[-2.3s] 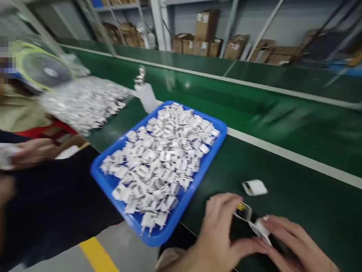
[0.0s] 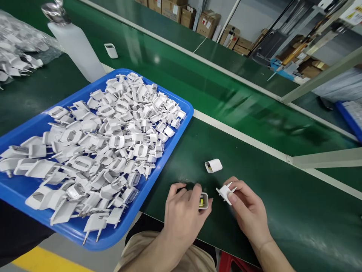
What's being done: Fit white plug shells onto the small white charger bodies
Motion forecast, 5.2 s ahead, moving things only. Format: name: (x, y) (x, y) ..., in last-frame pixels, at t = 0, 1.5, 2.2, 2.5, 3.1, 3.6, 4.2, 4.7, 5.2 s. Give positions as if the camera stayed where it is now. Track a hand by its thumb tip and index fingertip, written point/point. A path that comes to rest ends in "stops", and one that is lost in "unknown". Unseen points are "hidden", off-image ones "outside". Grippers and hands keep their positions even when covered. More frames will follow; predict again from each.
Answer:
small white charger body: (203, 201) (203, 199) (222, 190) (309, 203) hidden hidden hidden hidden hidden
white two-pin plug shell: (226, 193) (209, 199) (231, 192) (324, 206) hidden hidden hidden hidden hidden
small white charger body: (213, 165) (213, 165) (213, 165) (213, 165) (207, 178) (201, 189) (200, 193) (198, 193) (200, 196)
white two-pin plug shell: hidden hidden hidden hidden hidden hidden (215, 193) (200, 199) (202, 200)
left hand: (206, 195)/(202, 194) (204, 196)/(202, 191) (208, 202)/(200, 182) (205, 198)/(201, 184) (186, 194)/(191, 170) (198, 195)/(196, 183) (204, 202)/(196, 192) (200, 198)/(196, 193) (199, 197)/(197, 193)
right hand: (228, 191)/(226, 194) (208, 200)/(208, 198) (228, 192)/(232, 195) (322, 196)/(342, 216) (190, 191)/(185, 173) (154, 160)/(154, 146) (211, 196)/(214, 189) (198, 200)/(199, 196) (199, 199)/(198, 197)

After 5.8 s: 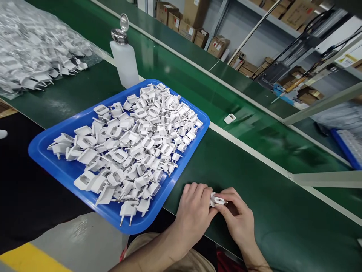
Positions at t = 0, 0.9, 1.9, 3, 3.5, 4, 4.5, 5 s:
small white charger body: (213, 199) (322, 217) hidden hidden hidden hidden hidden hidden
white two-pin plug shell: (219, 200) (340, 223) hidden hidden hidden hidden hidden hidden
small white charger body: hidden hidden (210, 192) (213, 195) (214, 196) (215, 202) (219, 202) (219, 202)
white two-pin plug shell: hidden hidden hidden (225, 196) (242, 193) (228, 203) (231, 199) (239, 199)
left hand: (214, 199)/(213, 196) (217, 200)/(215, 185) (205, 192)/(214, 177) (213, 197)/(216, 188) (216, 197)/(216, 187) (221, 206)/(222, 198) (223, 209)/(221, 198) (224, 209)/(221, 198)
right hand: (216, 200)/(215, 199) (345, 210)/(349, 215) (220, 173)/(214, 158) (228, 196)/(216, 188) (246, 198)/(235, 185) (229, 203)/(224, 200) (233, 198)/(229, 200) (242, 194)/(237, 188)

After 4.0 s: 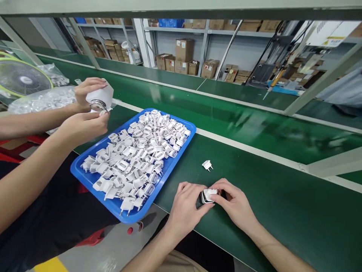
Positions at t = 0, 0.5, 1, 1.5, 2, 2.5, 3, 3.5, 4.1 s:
small white charger body: (204, 197) (207, 198) (207, 197) (207, 198) (205, 199) (205, 199) (206, 198) (335, 212) hidden
white two-pin plug shell: (210, 194) (214, 190) (222, 190) (217, 195) (212, 196) (209, 196) (208, 195) (354, 212) hidden
white two-pin plug shell: (207, 165) (207, 165) (207, 165) (207, 165) (207, 165) (207, 165) (207, 165) (207, 165) (199, 168)
left hand: (211, 201)/(209, 192) (213, 204)/(208, 192) (213, 204)/(208, 193) (213, 203)/(209, 194) (213, 201)/(209, 194) (212, 200)/(210, 195) (210, 200)/(209, 194) (206, 197)/(203, 180) (194, 188)/(193, 168)
right hand: (209, 193)/(210, 193) (212, 187)/(215, 193) (222, 184)/(220, 180) (214, 198)/(214, 193) (212, 197)/(211, 197) (209, 196)/(207, 197) (205, 195)/(207, 201) (343, 198)/outside (197, 169)/(198, 170)

